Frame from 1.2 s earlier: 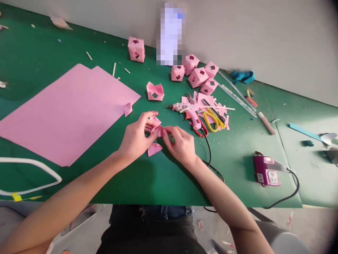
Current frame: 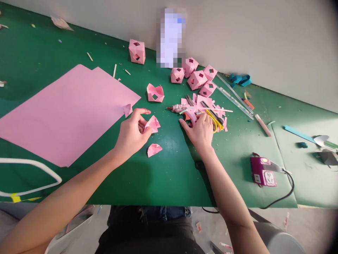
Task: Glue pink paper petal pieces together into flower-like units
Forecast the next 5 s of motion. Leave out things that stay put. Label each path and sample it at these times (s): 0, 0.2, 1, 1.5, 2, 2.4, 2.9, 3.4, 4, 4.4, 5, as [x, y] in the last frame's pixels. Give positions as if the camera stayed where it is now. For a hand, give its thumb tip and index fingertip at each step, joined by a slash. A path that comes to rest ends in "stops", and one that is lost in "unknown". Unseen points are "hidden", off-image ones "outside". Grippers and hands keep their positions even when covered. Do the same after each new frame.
pink hot glue gun: [189, 111] [190, 112] [181, 115] [181, 115] [185, 113] [181, 114] [181, 114] [180, 116] [191, 111] stops
pink paper petal piece: [152, 126] [152, 125] [149, 124] [149, 123] [150, 123] [149, 124] [150, 125] [149, 123] [153, 127] [154, 129] [157, 136]
left hand: [149, 128]/[150, 116] [148, 127]/[149, 115] [144, 124]/[144, 112] [143, 126]/[144, 112] [143, 126]/[144, 112] [143, 125]/[145, 112] [145, 126]/[146, 113] [141, 124]/[142, 110] [151, 128]/[151, 114] [153, 131]/[154, 115] [158, 135]/[158, 118]
right hand: [182, 118]/[195, 118] [188, 119]/[196, 119] [179, 125]/[186, 122] [179, 126]/[186, 122] [183, 124]/[191, 120] [178, 125]/[186, 123] [178, 126]/[186, 123] [178, 127]/[185, 123] [190, 117]/[196, 116] [187, 116]/[195, 116] [163, 135]/[163, 136]

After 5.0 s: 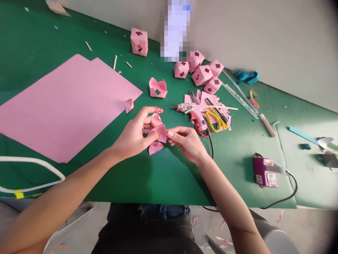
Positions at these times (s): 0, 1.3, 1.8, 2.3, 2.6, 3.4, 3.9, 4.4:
pink paper petal piece: [160, 133] [165, 128] [164, 132] [167, 129] [165, 130] [160, 129] [161, 130] [154, 122]
left hand: [160, 133]/[161, 115] [166, 135]/[163, 115] [162, 134]/[169, 121] [164, 132]/[159, 106] [163, 132]/[159, 110] [163, 126]/[158, 115] [164, 125]/[159, 118] [153, 122]/[150, 113]
right hand: [166, 133]/[166, 134] [168, 128]/[169, 136] [163, 134]/[164, 136] [164, 127]/[165, 135] [164, 127]/[162, 135] [167, 128]/[163, 134] [164, 127]/[162, 134] [189, 114]/[202, 114]

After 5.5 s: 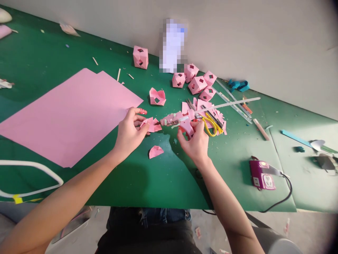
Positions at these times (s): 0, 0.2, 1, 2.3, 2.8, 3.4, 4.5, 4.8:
pink hot glue gun: [181, 119] [181, 119] [181, 119] [184, 120] [185, 120] [184, 120] [189, 116] [189, 116]
pink paper petal piece: [151, 126] [151, 126] [151, 126] [151, 126] [151, 127] [151, 126] [159, 135] [159, 136]
left hand: [150, 124]/[144, 115] [149, 124]/[144, 115] [151, 124]/[144, 116] [152, 125]/[145, 116] [153, 126]/[145, 117] [152, 126]/[144, 116] [162, 131]/[154, 121] [163, 132]/[155, 123]
right hand: [180, 130]/[189, 127] [181, 130]/[189, 127] [180, 130]/[191, 128] [181, 131]/[191, 128] [182, 131]/[192, 128] [181, 132]/[191, 128] [167, 132]/[164, 135] [163, 137]/[163, 138]

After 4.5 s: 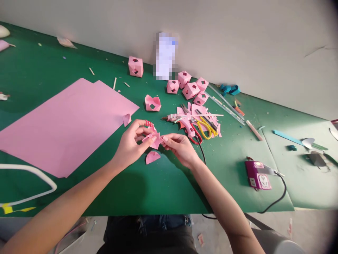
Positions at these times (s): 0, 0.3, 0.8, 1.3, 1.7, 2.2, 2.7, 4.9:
pink paper petal piece: [155, 140] [155, 142] [159, 141] [162, 139] [161, 138] [157, 145] [161, 143] [149, 133]
left hand: [158, 136]/[150, 127] [159, 138]/[151, 129] [158, 141]/[156, 128] [159, 137]/[156, 128] [164, 141]/[161, 129] [160, 148]/[160, 134] [160, 143]/[159, 124] [150, 132]/[146, 123]
right hand: [162, 138]/[160, 140] [159, 142]/[159, 143] [158, 140]/[164, 146] [162, 137]/[168, 144] [162, 137]/[165, 144] [161, 147]/[158, 146] [157, 142]/[157, 148] [183, 230]/[177, 215]

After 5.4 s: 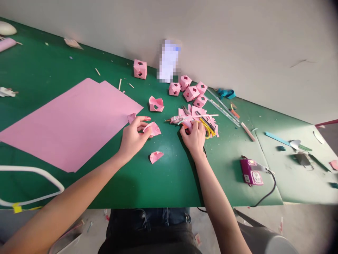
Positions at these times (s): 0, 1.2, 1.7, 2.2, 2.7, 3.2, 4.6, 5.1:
pink hot glue gun: [185, 121] [179, 122] [179, 122] [180, 122] [178, 123] [180, 122] [180, 122] [185, 120]
right hand: [184, 127]/[189, 124] [177, 130]/[181, 131] [178, 131]/[181, 129] [177, 130]/[182, 130] [176, 131]/[180, 130] [178, 130]/[182, 130] [178, 130]/[183, 129] [182, 126]/[186, 125]

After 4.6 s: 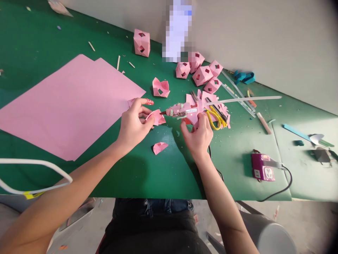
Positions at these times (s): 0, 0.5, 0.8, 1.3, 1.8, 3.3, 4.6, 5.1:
pink paper petal piece: [155, 118] [157, 121] [159, 123] [161, 125] [162, 127] [168, 126] [189, 119] [192, 120]
bowl-shaped pink paper petal unit: [161, 88] [161, 88] [161, 88] [161, 88] [161, 88] [161, 88] [160, 85] [167, 115]
left hand: [153, 118]/[151, 106] [158, 120]/[155, 108] [163, 122]/[158, 111] [165, 122]/[159, 111] [167, 124]/[160, 111] [168, 118]/[163, 115] [167, 97]/[155, 59] [171, 122]/[167, 96]
right hand: [185, 120]/[191, 118] [189, 115]/[194, 114] [185, 115]/[195, 113] [170, 124]/[168, 125] [167, 126]/[168, 128] [170, 123]/[168, 130] [190, 115]/[185, 121] [193, 116]/[191, 114]

